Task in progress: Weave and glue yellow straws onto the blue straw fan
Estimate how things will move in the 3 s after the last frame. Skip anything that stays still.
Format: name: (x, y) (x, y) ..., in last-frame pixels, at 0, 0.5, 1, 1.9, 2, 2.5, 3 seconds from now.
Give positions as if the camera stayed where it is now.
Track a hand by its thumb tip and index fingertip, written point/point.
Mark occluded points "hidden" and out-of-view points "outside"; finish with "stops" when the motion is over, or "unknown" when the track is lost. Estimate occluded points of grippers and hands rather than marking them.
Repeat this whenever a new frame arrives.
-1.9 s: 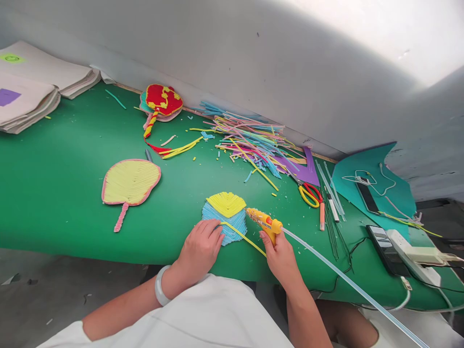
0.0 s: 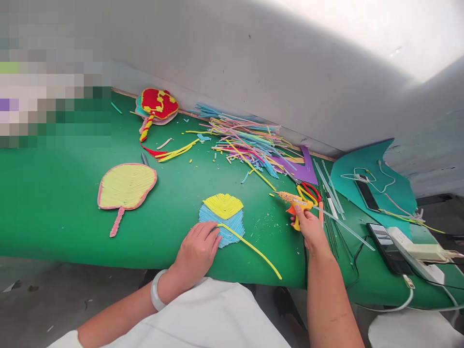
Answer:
bent yellow straw: (249, 245) (250, 245) (245, 244) (234, 218) (236, 218) (239, 219) (241, 219)
left hand: (218, 236)/(221, 232) (218, 236)/(222, 230) (219, 237)/(223, 228) (205, 237)/(215, 227) (204, 235)/(213, 223) (205, 224)/(212, 210) (210, 225)/(212, 207)
right hand: (294, 203)/(291, 211) (293, 214)/(291, 216) (251, 248)/(251, 252) (252, 218)/(248, 217) (253, 220)/(248, 218) (256, 221)/(251, 218) (257, 222)/(252, 221)

